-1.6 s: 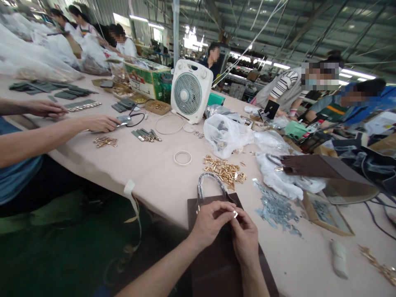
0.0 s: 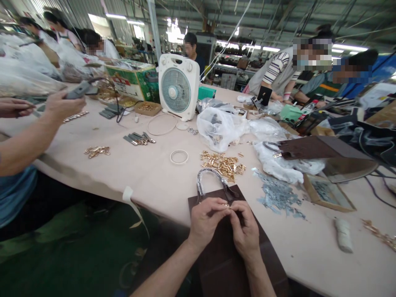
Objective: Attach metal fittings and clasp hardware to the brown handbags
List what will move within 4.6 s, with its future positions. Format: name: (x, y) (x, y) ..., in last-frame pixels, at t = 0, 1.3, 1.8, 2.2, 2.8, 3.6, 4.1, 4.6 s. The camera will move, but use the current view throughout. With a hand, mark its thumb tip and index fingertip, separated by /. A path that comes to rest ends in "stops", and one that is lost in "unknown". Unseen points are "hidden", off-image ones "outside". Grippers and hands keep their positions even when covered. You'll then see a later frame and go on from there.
brown handbag panel with handle: (228, 246) (228, 246) (228, 246) (224, 245) (223, 243) (224, 244) (225, 242) (224, 233)
rectangular gold clasp: (227, 207) (235, 225) (222, 200) (221, 199) (220, 199) (220, 199) hidden hidden
left hand: (228, 211)/(226, 209) (234, 232)/(234, 231) (195, 204)/(182, 188) (209, 201)/(211, 201) (203, 188)/(205, 197) (203, 189)/(204, 199) (203, 188)/(207, 195) (204, 189)/(207, 197)
right hand: (232, 213)/(231, 213) (240, 217)/(225, 216) (225, 200)/(224, 197) (224, 197)/(223, 195) (224, 199)/(221, 197) (223, 202)/(218, 198) (225, 205)/(216, 197) (228, 216)/(215, 198)

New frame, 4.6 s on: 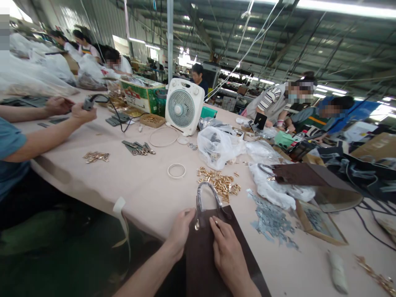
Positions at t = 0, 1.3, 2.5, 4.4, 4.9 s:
brown handbag panel with handle: (216, 258) (210, 248) (213, 278) (218, 275) (219, 275)
small gold handle fitting: hidden (227, 186) (229, 223) (238, 214) (237, 215)
left hand: (200, 207)/(201, 216) (189, 225)/(199, 224) (223, 214)/(223, 211) (231, 209)/(226, 211) (231, 208)/(226, 212)
right hand: (221, 240)/(209, 218) (229, 188)/(228, 184) (232, 227)/(230, 223) (240, 218)/(239, 214) (239, 219)/(239, 214)

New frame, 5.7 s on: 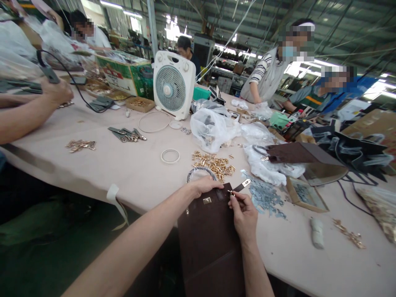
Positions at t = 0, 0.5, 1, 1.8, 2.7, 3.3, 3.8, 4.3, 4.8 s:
small gold handle fitting: (232, 193) (229, 193) (228, 193) (226, 198) (225, 196) (227, 203) (226, 198) stops
left hand: (224, 188)/(219, 191) (224, 188)/(220, 190) (223, 188)/(219, 189) (222, 189)/(218, 190) (224, 193)/(222, 191) (223, 190)/(220, 191) (223, 191)/(219, 191) (223, 192)/(221, 192) (224, 198)/(222, 195)
right hand: (233, 198)/(233, 194) (231, 198)/(231, 195) (228, 197)/(227, 194) (231, 198)/(227, 192) (231, 197)/(242, 186) (227, 204)/(232, 200) (232, 197)/(232, 201) stops

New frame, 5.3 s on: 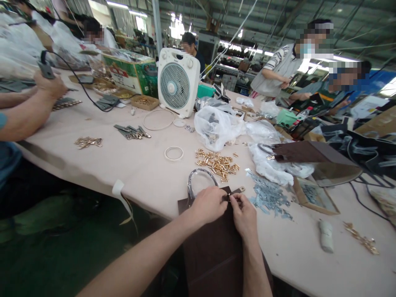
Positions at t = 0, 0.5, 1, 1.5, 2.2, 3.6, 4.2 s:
left hand: (223, 200)/(223, 201) (226, 205)/(230, 203) (225, 206)/(228, 203) (226, 198)/(228, 200) (134, 195)/(132, 211) (225, 192)/(218, 191) (223, 189)/(218, 192)

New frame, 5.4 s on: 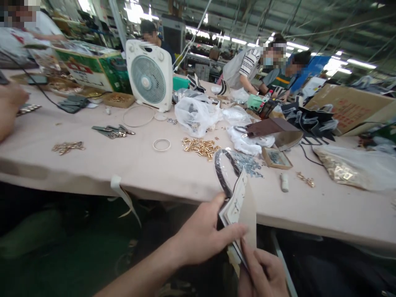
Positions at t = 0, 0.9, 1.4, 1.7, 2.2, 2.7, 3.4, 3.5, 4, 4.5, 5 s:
brown handbag panel with handle: (240, 227) (210, 209) (211, 207) (209, 203) (215, 201) (214, 205) (212, 205) (213, 205) (213, 206) stops
small silver backing plate: hidden hidden hidden hidden hidden hidden (252, 170) (253, 170) (240, 172) (218, 174) (189, 178)
left hand: (248, 230)/(240, 204) (187, 180)/(190, 171) (204, 185)/(201, 171) (203, 181)/(202, 170) (200, 180)/(198, 171) (193, 188)/(190, 176) (192, 182)/(190, 179) (192, 181)/(191, 179) (191, 180)/(191, 180) (194, 189)/(190, 177) (194, 187)/(190, 177)

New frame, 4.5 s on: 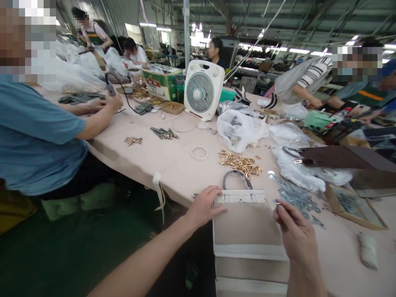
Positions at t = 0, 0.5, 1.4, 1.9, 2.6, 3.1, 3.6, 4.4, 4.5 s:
small silver backing plate: (257, 201) (224, 195) (218, 199) (220, 199) stops
small silver backing plate: hidden hidden hidden hidden hidden (313, 212) (322, 214) (315, 222) (317, 219)
left hand: (227, 211)/(225, 196) (228, 209)/(226, 195) (223, 206)/(224, 194) (230, 209)/(240, 198) (265, 204)/(260, 198) (265, 203)/(262, 199) (266, 207)/(263, 202) (264, 205)/(261, 202) (264, 205)/(261, 200)

